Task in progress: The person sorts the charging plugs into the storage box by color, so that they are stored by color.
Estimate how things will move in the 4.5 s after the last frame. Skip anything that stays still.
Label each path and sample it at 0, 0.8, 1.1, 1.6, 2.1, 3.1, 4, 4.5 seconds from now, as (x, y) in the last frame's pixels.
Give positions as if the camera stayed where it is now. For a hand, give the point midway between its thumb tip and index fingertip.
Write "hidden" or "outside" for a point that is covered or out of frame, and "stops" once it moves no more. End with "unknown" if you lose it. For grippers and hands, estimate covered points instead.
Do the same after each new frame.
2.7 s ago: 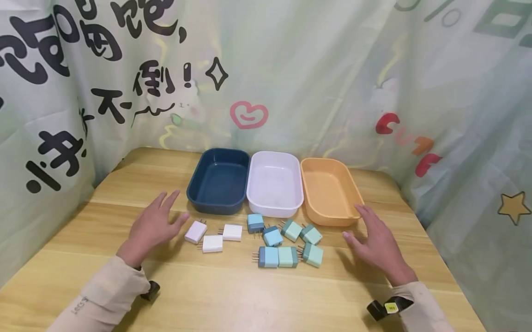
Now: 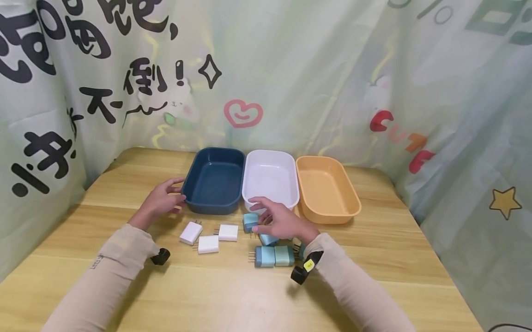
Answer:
white charging plug: (228, 232) (228, 232) (228, 232) (228, 232) (228, 233) (229, 221) (225, 213) (225, 198)
right hand: (253, 216) (236, 229) (233, 233) (233, 233) (236, 232) (236, 224) (235, 215) (235, 203)

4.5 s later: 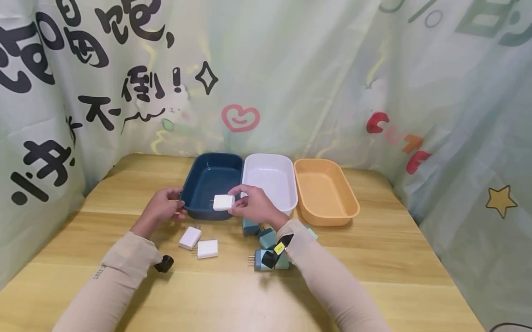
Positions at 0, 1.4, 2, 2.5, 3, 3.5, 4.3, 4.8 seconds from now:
white charging plug: (223, 202) (220, 184) (218, 185) (219, 185) (217, 198) stops
right hand: (232, 206) (227, 186) (225, 185) (225, 185) (226, 186) (224, 199) (217, 229) (216, 247)

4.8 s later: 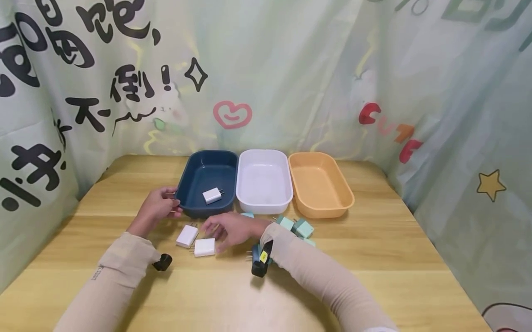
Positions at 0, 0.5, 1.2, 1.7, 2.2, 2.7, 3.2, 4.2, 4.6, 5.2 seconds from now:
white charging plug: (205, 247) (203, 253) (205, 248) (204, 238) (202, 226) (203, 211) (203, 201) (209, 183) (209, 180) (210, 178)
right hand: (212, 244) (209, 253) (211, 249) (211, 238) (209, 227) (209, 214) (210, 202) (216, 185) (216, 182) (217, 179)

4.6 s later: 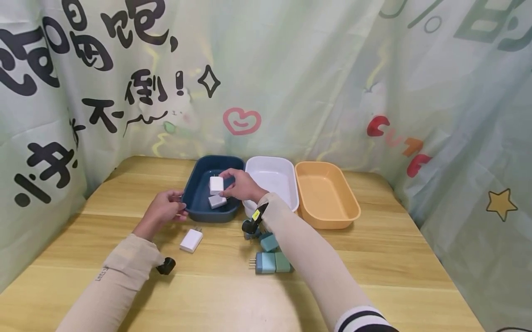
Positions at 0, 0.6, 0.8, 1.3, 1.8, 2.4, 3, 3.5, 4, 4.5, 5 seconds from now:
right hand: (223, 187) (224, 184) (224, 183) (224, 181) (224, 184) (219, 199) (211, 217) (205, 231) (199, 240) (194, 241) (194, 243)

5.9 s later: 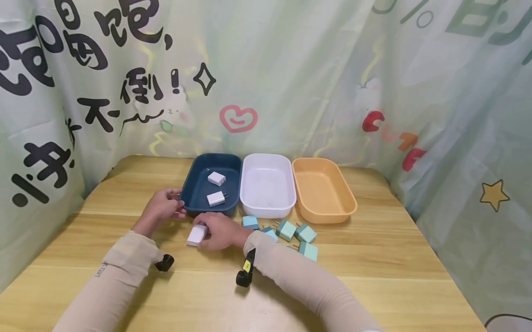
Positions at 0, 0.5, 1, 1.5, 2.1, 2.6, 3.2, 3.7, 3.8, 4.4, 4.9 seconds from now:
white charging plug: (197, 235) (196, 236) (195, 230) (194, 224) (196, 210) (203, 198) (204, 192) (203, 190) stops
right hand: (199, 236) (200, 238) (199, 232) (198, 226) (201, 212) (208, 199) (209, 193) (208, 191) stops

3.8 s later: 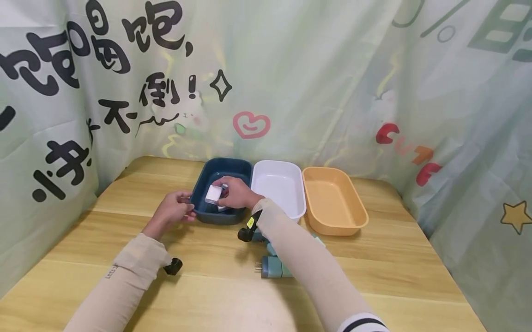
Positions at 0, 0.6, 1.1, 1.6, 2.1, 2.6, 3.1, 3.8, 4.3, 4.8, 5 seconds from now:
mint green charging plug: (287, 269) (287, 269) (287, 269) (287, 269) (287, 269) (287, 269) (287, 269) (287, 269) (292, 264) (293, 256) (293, 252)
right hand: (218, 195) (216, 194) (215, 194) (221, 194) (239, 204) (265, 220) (292, 246) (296, 265) (297, 267) (298, 259) (297, 254)

